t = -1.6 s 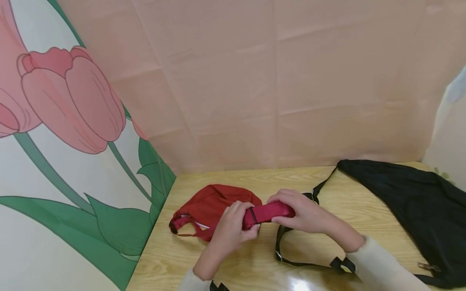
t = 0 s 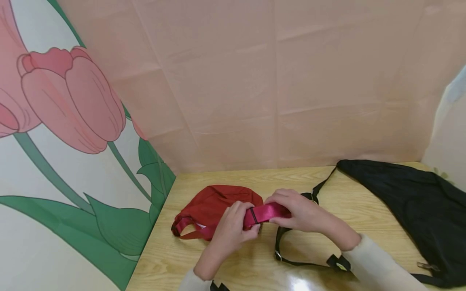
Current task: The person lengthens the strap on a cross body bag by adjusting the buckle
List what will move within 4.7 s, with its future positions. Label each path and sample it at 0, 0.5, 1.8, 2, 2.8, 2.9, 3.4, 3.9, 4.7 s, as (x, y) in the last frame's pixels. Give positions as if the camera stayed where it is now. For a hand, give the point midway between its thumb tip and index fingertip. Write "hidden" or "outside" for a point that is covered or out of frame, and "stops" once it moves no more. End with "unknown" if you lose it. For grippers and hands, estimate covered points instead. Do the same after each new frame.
red crossbody bag: (218, 206) (219, 206) (220, 205) (220, 205) (220, 207) (220, 207) (220, 206) (222, 204) (226, 199)
left hand: (264, 217) (266, 218) (263, 217) (263, 217) (262, 225) (262, 227) (261, 235) (255, 237) (238, 214)
right hand: (276, 215) (272, 218) (273, 216) (272, 214) (266, 200) (263, 198) (255, 211) (257, 212) (262, 207)

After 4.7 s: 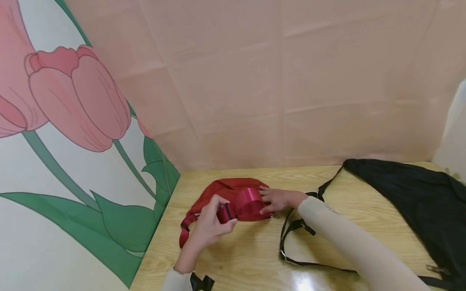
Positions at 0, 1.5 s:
left hand: (242, 213) (227, 205)
right hand: (266, 206) (253, 215)

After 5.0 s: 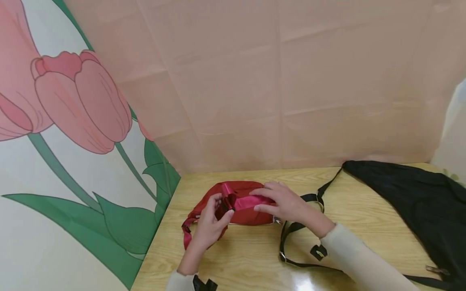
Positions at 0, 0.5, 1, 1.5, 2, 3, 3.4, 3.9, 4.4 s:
left hand: (236, 203) (241, 202) (240, 203) (241, 204) (240, 203) (245, 204) (242, 204) (246, 203) (247, 207)

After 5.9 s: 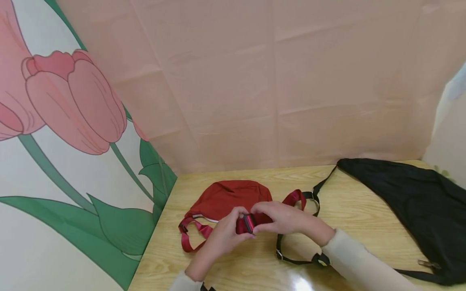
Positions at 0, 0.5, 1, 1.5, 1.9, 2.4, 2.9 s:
red crossbody bag: (230, 200) (231, 201) (232, 201) (223, 196) (204, 193) (191, 191) (190, 190)
left hand: (260, 225) (263, 234) (244, 215) (233, 208) (217, 203) (205, 199) (205, 199)
right hand: (260, 225) (264, 236) (268, 249) (265, 263) (260, 270) (260, 281) (263, 281)

